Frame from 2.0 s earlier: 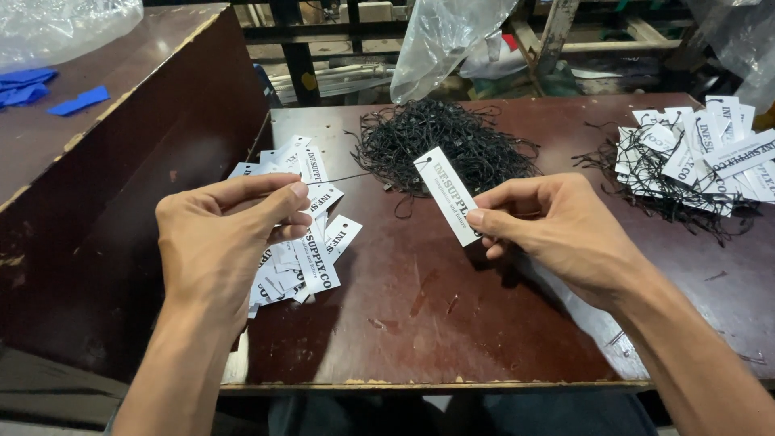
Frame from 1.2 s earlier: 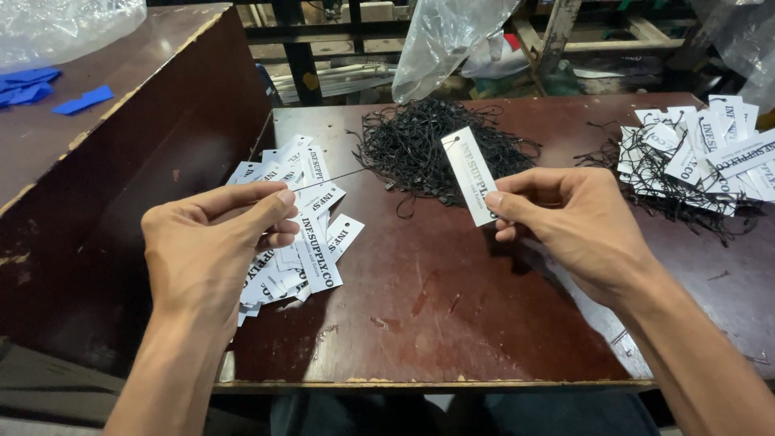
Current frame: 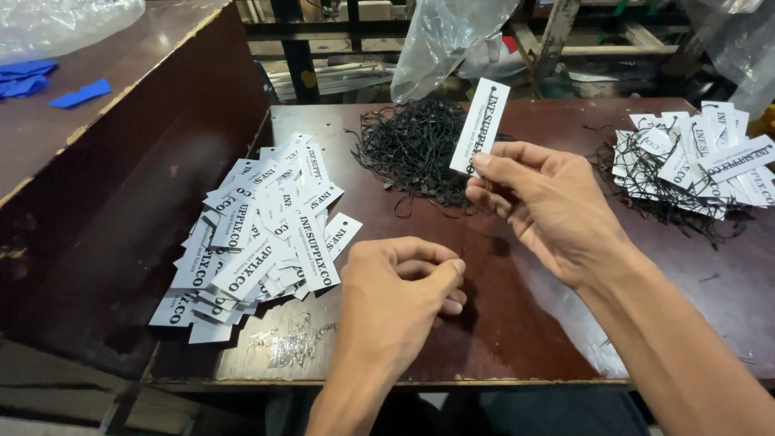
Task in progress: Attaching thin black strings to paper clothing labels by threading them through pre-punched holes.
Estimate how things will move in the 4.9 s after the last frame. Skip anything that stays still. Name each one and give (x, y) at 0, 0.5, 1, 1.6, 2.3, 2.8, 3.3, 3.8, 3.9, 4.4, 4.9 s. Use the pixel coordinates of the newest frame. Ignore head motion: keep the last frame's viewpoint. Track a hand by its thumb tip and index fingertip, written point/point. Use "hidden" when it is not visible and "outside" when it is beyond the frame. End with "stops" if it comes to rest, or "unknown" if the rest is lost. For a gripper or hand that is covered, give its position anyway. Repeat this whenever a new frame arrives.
white printed paper label: (480, 127) (546, 111) (717, 124) (700, 144) stops
thin black string: (473, 182) (542, 163) (699, 135) (707, 146) stops
thin black string: hidden hidden hidden hidden hidden hidden (466, 153) (477, 164) (479, 157) (406, 151) (439, 139)
left hand: (460, 262)/(466, 271) (468, 259)/(469, 265) (459, 261)/(462, 271) (445, 250)/(453, 261) (320, 212)/(293, 193) (356, 218)/(349, 210) (422, 177)/(436, 177) (484, 204)/(484, 190) (471, 203)/(475, 191) (393, 127)/(390, 118) (380, 134)/(382, 138)
right hand: (475, 161)/(478, 160) (553, 146)/(548, 139) (707, 145)/(728, 138) (678, 154)/(675, 155) (450, 196)/(444, 191) (462, 159)/(468, 141) (473, 140)/(468, 125) (472, 128)/(468, 127) (484, 118)/(481, 119) (452, 184)/(453, 170) (505, 123)/(501, 121)

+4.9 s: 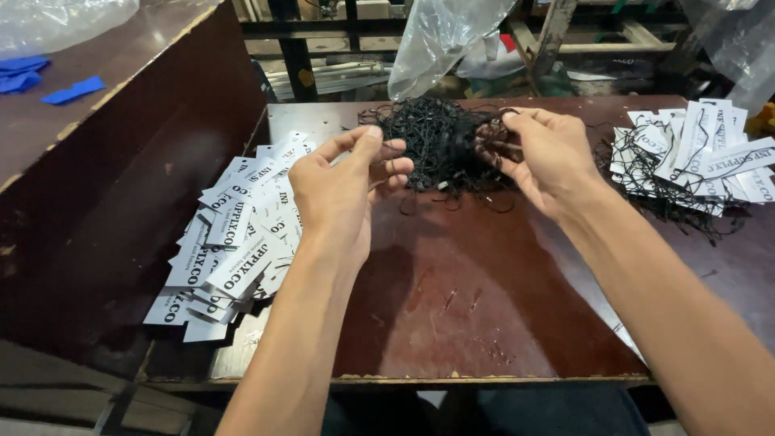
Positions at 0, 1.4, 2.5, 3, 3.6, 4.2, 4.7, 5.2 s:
white printed paper label: (306, 248) (306, 248) (306, 248) (306, 248) (304, 214) (371, 208) (405, 204) (403, 204)
thin black string: (436, 136) (424, 125) (436, 197) (411, 233) (411, 234) (412, 219) (423, 221) (420, 225)
left hand: (377, 130)/(378, 134) (371, 87)/(380, 111) (429, 213)/(445, 208) (322, 223)/(293, 205) (307, 232)/(294, 186) (389, 207)/(373, 174) (419, 206)/(402, 175) (419, 206)/(400, 178)
right hand: (502, 120)/(499, 118) (484, 149)/(482, 142) (444, 174)/(443, 166) (441, 178)/(445, 165) (437, 184)/(440, 171) (418, 188)/(418, 175) (414, 194)/(425, 167) (419, 192)/(419, 167)

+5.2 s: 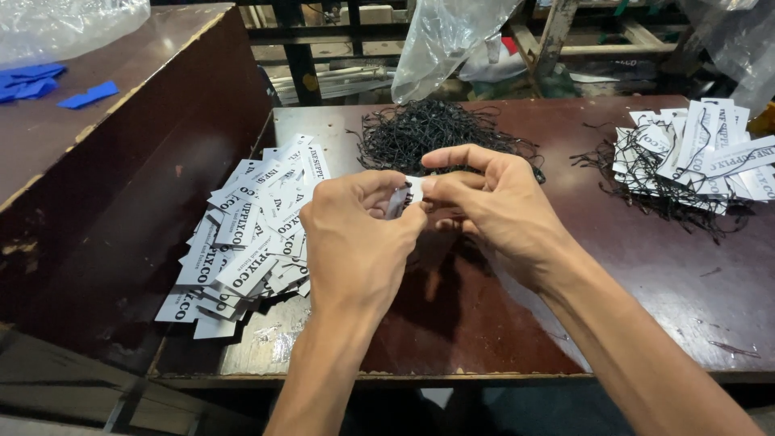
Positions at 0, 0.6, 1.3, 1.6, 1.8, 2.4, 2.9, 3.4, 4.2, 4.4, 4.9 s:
white printed paper label: (408, 200) (416, 245) (396, 207) (405, 201) (419, 190) (449, 166) (478, 146) (489, 134) (471, 124) (469, 127) (589, 104)
thin black string: (424, 224) (412, 199) (386, 230) (376, 168) (376, 158) (355, 155) (406, 150) (480, 150) (488, 188) (489, 192) (573, 163)
left hand: (423, 205)/(405, 178) (418, 189)/(411, 180) (363, 164)/(367, 167) (353, 162)/(356, 162) (343, 162)/(344, 163) (305, 162)/(306, 163) (326, 190)/(325, 189) (439, 247)/(446, 245) (485, 261)/(493, 275) (485, 265)/(495, 277) (486, 259)/(480, 244)
right hand: (423, 191)/(423, 167) (412, 186)/(415, 163) (420, 228)/(415, 234) (431, 224)/(429, 229) (442, 218)/(440, 218) (474, 198)/(470, 198) (494, 174)/(495, 175) (496, 161)/(497, 160) (497, 152)/(496, 138) (495, 154)/(498, 139) (603, 137)/(612, 127)

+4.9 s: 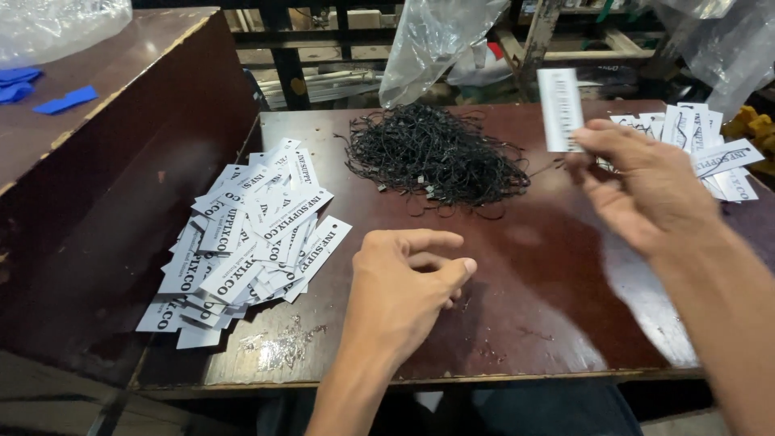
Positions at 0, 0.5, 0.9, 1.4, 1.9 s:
white printed paper label: (561, 110) (712, 143) (698, 150) stops
thin black string: (547, 167) (682, 127) (677, 133) stops
left hand: (471, 262)/(465, 246) (453, 241)/(456, 235) (386, 223)/(399, 229) (376, 233)/(391, 238) (388, 227)/(401, 225)
right hand: (583, 140)/(591, 130) (715, 157)/(728, 155) (709, 155)/(717, 149) (500, 158)/(508, 159) (480, 161)/(487, 154)

